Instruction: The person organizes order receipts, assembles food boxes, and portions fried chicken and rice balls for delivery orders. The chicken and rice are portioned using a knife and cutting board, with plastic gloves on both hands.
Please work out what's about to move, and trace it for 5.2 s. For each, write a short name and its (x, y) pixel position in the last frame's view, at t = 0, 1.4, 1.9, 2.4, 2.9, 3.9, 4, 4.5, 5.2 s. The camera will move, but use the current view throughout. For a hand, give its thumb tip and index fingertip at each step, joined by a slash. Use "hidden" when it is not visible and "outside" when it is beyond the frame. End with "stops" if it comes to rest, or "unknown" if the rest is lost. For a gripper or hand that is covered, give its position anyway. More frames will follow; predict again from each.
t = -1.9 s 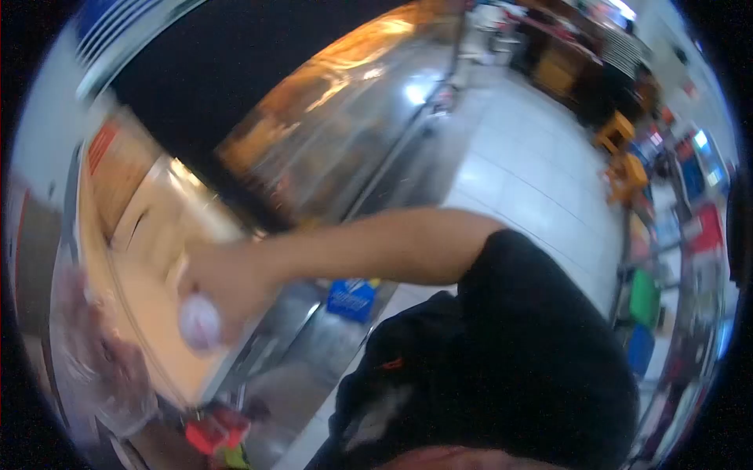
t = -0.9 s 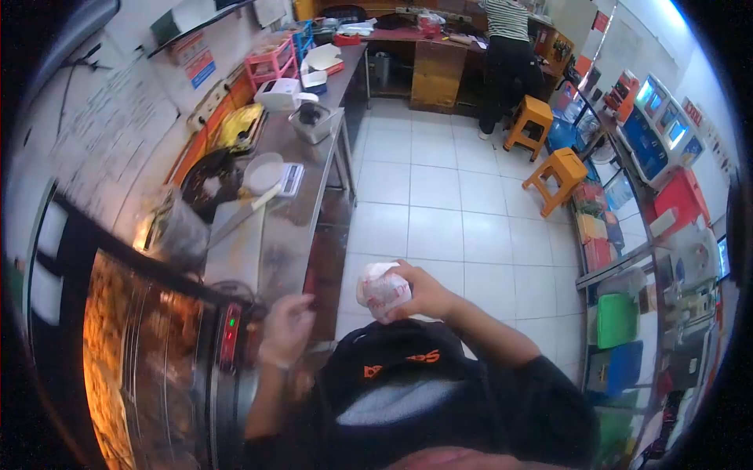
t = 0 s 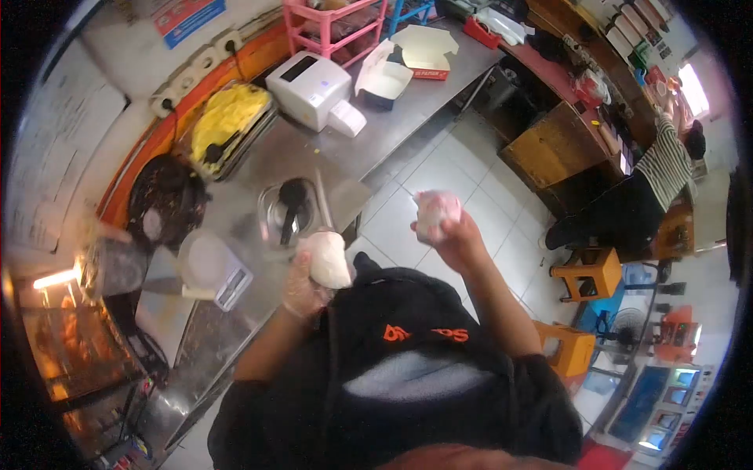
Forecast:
rice ball in red-printed wrapper: (437, 216) hidden (421, 23) hidden hidden hidden hidden hidden hidden
rice ball in plain white wrapper: (327, 258) (411, 54) (419, 51) hidden hidden hidden hidden hidden hidden
left hand: (300, 250)/(329, 235) (410, 42)/(399, 46) (483, 73)/(470, 65) (467, 459)/(454, 461) outside/(159, 469) unknown
right hand: (449, 223)/(429, 196) (414, 48)/(407, 52) (415, 47)/(420, 42) (265, 266)/(253, 253) (147, 383)/(140, 377) (97, 425)/(91, 426) (96, 425)/(91, 425) (97, 423)/(93, 423) (99, 420)/(94, 418)

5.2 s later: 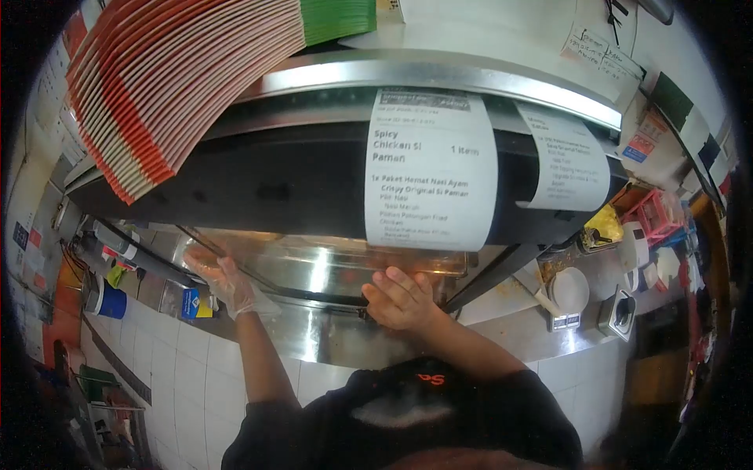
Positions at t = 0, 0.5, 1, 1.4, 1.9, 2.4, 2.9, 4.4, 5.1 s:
fried chicken piece: hidden hidden hidden hidden hidden hidden (202, 237) (197, 276) (205, 241)
sliding glass door of food warmer: (212, 264) (212, 264) (220, 269) (263, 267) (296, 293) (295, 283) (314, 279) (300, 263) (309, 259)
left hand: (225, 261)/(185, 255) (177, 252)/(169, 249) (239, 277)/(221, 271) (240, 269)/(214, 263) (233, 312)/(212, 282) (179, 253)/(171, 242) (208, 234)/(192, 228) (193, 280)/(195, 256) (214, 252)/(217, 242)
right hand: (374, 298)/(368, 286) (379, 294)/(372, 285) (404, 322)/(399, 318) (453, 358)/(455, 350) (349, 311)/(348, 302) (282, 266)/(271, 250) (291, 267)/(286, 250) (283, 270)/(281, 254) (291, 271)/(289, 254)

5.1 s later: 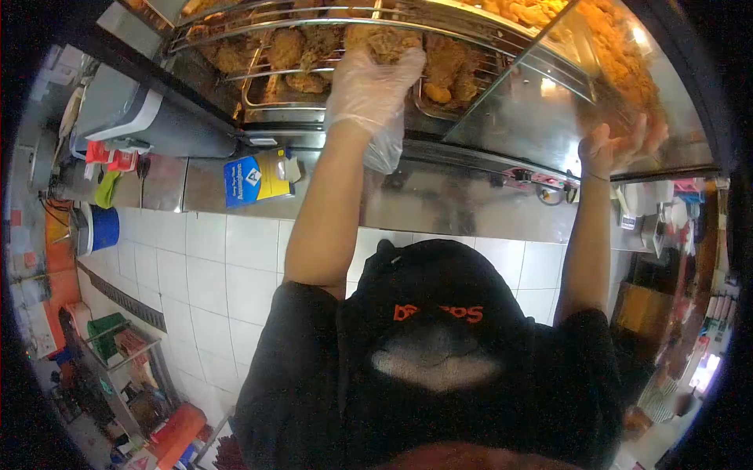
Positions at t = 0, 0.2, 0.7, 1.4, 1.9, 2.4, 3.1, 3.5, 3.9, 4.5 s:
fried chicken piece: (384, 42) (413, 76) (417, 131) (696, 288) (698, 223) (699, 215) (688, 225) (680, 228) (680, 223) (698, 227)
sliding glass door of food warmer: (571, 106) (578, 102) (516, 99) (395, 65) stops
left hand: (421, 60)/(405, 49) (399, 78)/(408, 58) (377, 195)/(389, 106) (682, 291)/(682, 257) (689, 222)/(683, 201) (694, 216)/(688, 202) (681, 229)/(679, 222) (674, 228)/(675, 218) (678, 220)/(672, 214) (694, 235)/(690, 217)
right hand: (604, 120)/(642, 110) (606, 122)/(642, 111) (548, 101)/(586, 77) (621, 336)/(631, 332) (655, 286)/(661, 283) (672, 239)/(674, 236) (674, 237)/(674, 236) (663, 259)/(662, 258) (659, 262)/(658, 261) (676, 245)/(677, 239)

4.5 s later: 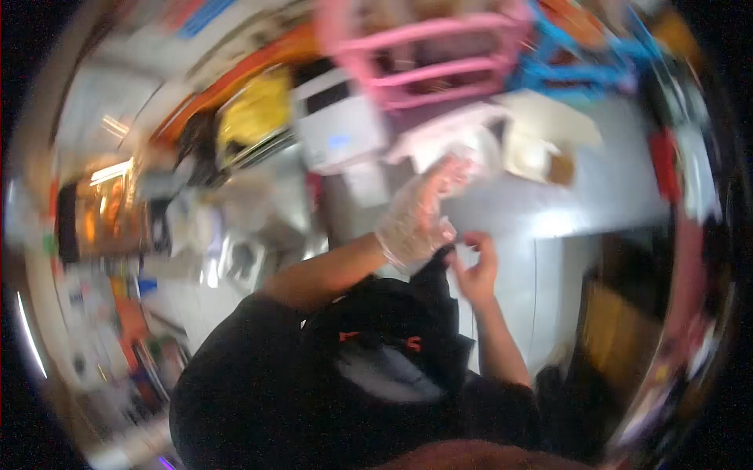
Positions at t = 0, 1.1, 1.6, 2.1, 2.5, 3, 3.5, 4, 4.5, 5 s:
left hand: (442, 240)/(448, 153) (169, 320)/(172, 315) (175, 291)/(182, 290) (162, 274)/(168, 275) (164, 284)/(170, 285) (170, 301)/(175, 303) (204, 289)/(210, 287) (186, 315)/(195, 307) (303, 249)/(321, 221) (480, 174)/(484, 153)
right hand: (450, 263)/(465, 241) (127, 272)/(125, 270) (85, 273)/(77, 275) (101, 277)/(95, 278) (109, 266)/(103, 264) (112, 261)/(105, 259) (144, 298)/(135, 293) (273, 359)/(272, 359) (449, 302)/(460, 296) (526, 156)/(521, 145)

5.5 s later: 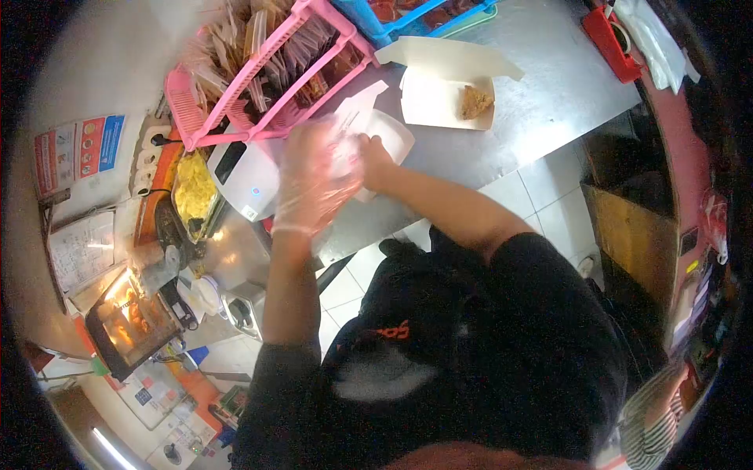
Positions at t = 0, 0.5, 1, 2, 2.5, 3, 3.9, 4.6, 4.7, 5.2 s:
rice ball in red-printed wrapper: (335, 150) (418, 100) hidden hidden hidden hidden hidden hidden hidden hidden
breaded chicken cutlet: hidden hidden hidden hidden hidden hidden (174, 365) (194, 298) stops
sliding glass door of food warmer: (151, 347) (151, 347) (151, 347) (148, 358) (151, 354) (151, 350) (148, 371) hidden hidden hidden
left hand: (357, 159)/(344, 121) (446, 124)/(448, 100) (227, 409)/(211, 401) (174, 376)/(176, 374) (137, 362)/(135, 359) (134, 353)/(129, 350) (169, 378)/(164, 374) (191, 324)/(181, 317) (183, 319)/(173, 313) (184, 289)/(175, 280)
right hand: (358, 177)/(346, 159) (457, 231)/(452, 223) (256, 402)/(251, 397) (150, 361)/(145, 363) (154, 352)/(143, 360) (156, 348)/(144, 360) (198, 367)/(189, 365) (200, 306)/(194, 299) (197, 317)/(193, 311) (199, 315)/(200, 310)

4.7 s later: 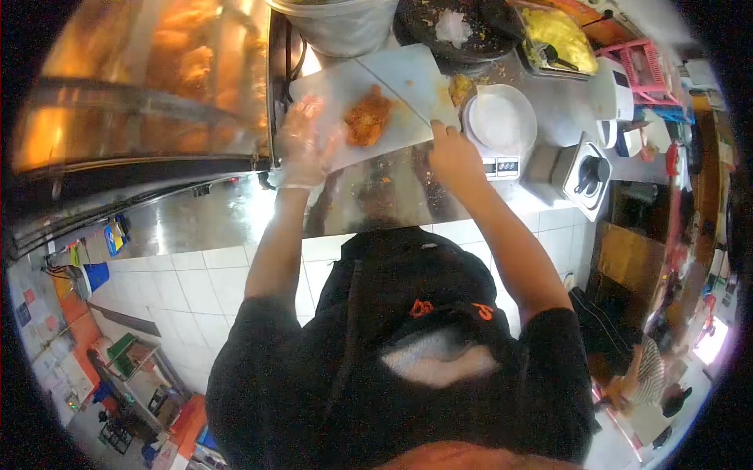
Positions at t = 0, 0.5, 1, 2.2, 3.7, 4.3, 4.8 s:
breaded chicken cutlet: (367, 117) (367, 117) (367, 117) (367, 117) (523, 163) (647, 309) (649, 241)
long kitchen knife: (406, 102) (373, 117) (378, 96) (413, 123) (410, 107) stops
translucent plastic bowl: (499, 120) (499, 120) (499, 120) (499, 120) (497, 174) (620, 283) (640, 237)
left hand: (343, 133)/(332, 100) (339, 88)/(330, 61) (344, 71)/(329, 46) (343, 131)/(337, 75) (538, 187)/(528, 116) (646, 315)/(665, 298) (667, 199)/(668, 183)
right hand: (438, 145)/(437, 128) (405, 148)/(406, 141) (422, 129)/(419, 122) (430, 158)/(431, 149) (550, 194)/(551, 160) (645, 318)/(655, 294) (660, 255)/(661, 244)

